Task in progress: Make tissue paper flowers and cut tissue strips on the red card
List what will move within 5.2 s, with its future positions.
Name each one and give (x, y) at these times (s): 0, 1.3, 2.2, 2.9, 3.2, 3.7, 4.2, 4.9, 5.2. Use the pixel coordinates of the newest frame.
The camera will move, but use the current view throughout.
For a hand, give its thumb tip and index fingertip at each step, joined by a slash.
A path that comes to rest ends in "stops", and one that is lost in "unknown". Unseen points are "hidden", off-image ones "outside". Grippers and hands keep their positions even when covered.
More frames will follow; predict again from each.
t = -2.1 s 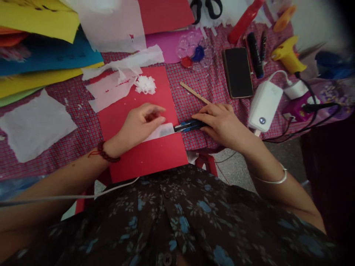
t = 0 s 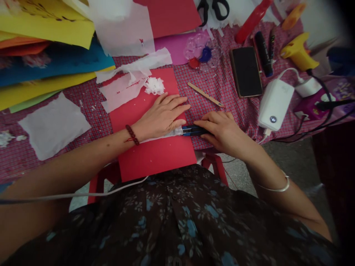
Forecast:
blue and black utility knife: (196, 130) (194, 133) (192, 132) (180, 133) (177, 135) (180, 136) (180, 143) (175, 137) (174, 137)
left hand: (185, 120)/(190, 107) (178, 120)/(186, 106) (151, 153)/(164, 132) (151, 157)/(159, 126) (144, 145)/(152, 114) (163, 127)/(172, 113) (162, 125)/(172, 111) (156, 122)/(163, 106) (145, 126)/(155, 112)
right hand: (203, 132)/(193, 124) (206, 136)/(197, 126) (201, 136)/(193, 126) (188, 138)/(179, 126) (185, 139)/(180, 132) (185, 139)/(180, 133) (186, 148)/(181, 141) (181, 141)/(175, 134) (179, 140)/(174, 134)

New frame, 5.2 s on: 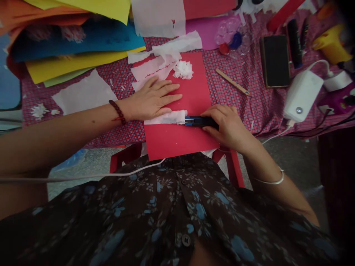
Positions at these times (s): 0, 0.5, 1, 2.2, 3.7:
blue and black utility knife: (199, 121) (191, 118) (192, 123) (187, 125) (231, 106)
left hand: (172, 109)/(179, 96) (170, 110)/(180, 97) (171, 113)/(181, 98) (171, 112)/(181, 100) (159, 122)/(160, 113)
right hand: (204, 125)/(199, 119) (195, 122)/(190, 116) (196, 127)/(193, 120) (193, 131)/(187, 124) (231, 116)/(235, 107)

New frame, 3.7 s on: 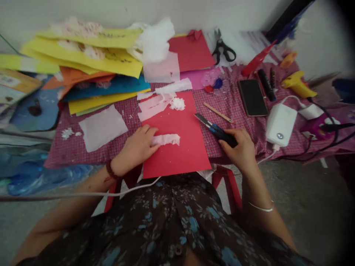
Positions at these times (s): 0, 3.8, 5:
narrow folded white tissue strip: (165, 140) (168, 84) (168, 84)
white tissue sheet with a small hole: (162, 68) (170, 130) (168, 137)
left hand: (157, 143)/(158, 136) (170, 158)/(169, 152) (165, 155)/(165, 140)

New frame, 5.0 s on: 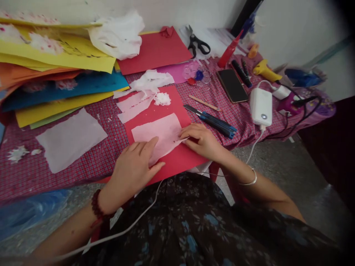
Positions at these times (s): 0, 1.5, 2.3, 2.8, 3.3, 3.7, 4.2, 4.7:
left hand: (159, 157)/(156, 141) (142, 136)/(141, 139) (140, 138)/(140, 129) (141, 136)/(142, 126) (140, 136)/(141, 123) (166, 171)/(155, 139) (158, 134)/(157, 136) (173, 125)/(172, 126)
right hand: (183, 139)/(179, 141) (178, 127)/(180, 132) (179, 126)/(182, 130) (180, 126)/(181, 125) (157, 166)/(155, 138) (159, 167)/(156, 139) (204, 135)/(200, 122) (212, 126)/(209, 115)

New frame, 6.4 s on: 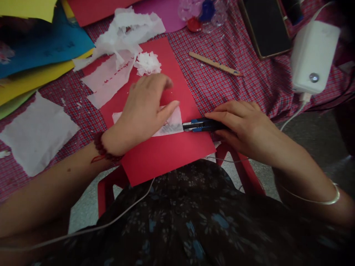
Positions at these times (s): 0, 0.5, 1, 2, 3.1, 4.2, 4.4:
blue and black utility knife: (209, 125) (213, 134) (212, 134) (222, 121) (224, 132) (211, 127) (217, 133)
left hand: (176, 103)/(174, 92) (187, 111)/(197, 88) (154, 104)/(155, 92) (146, 115)/(140, 107) (187, 114)/(201, 100) (177, 120)/(188, 109) (178, 120)/(191, 109)
right hand: (217, 129)/(200, 120) (219, 139)/(206, 127) (223, 142)/(213, 129) (236, 124)/(223, 114) (235, 136)/(222, 122) (219, 132)/(199, 121) (224, 138)/(205, 123)

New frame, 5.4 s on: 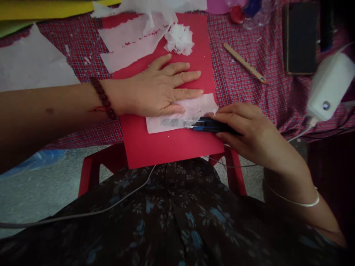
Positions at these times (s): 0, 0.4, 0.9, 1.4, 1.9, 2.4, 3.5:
blue and black utility knife: (209, 125) (215, 133) (216, 132) (195, 127) (206, 134) (202, 130) (251, 103)
white tissue sheet with a small hole: (181, 115) (181, 115) (181, 115) (181, 115) (181, 115) (181, 115) (188, 111)
left hand: (182, 108)/(195, 94) (183, 108)/(199, 93) (179, 102)/(194, 81) (178, 104)/(192, 74) (179, 103)/(192, 74) (180, 103)/(192, 75) (175, 115)/(173, 119)
right hand: (217, 131)/(201, 117) (221, 140)/(211, 124) (223, 140)/(212, 123) (205, 131)/(190, 119) (218, 144)/(206, 126) (209, 136)/(196, 123) (249, 115)/(257, 94)

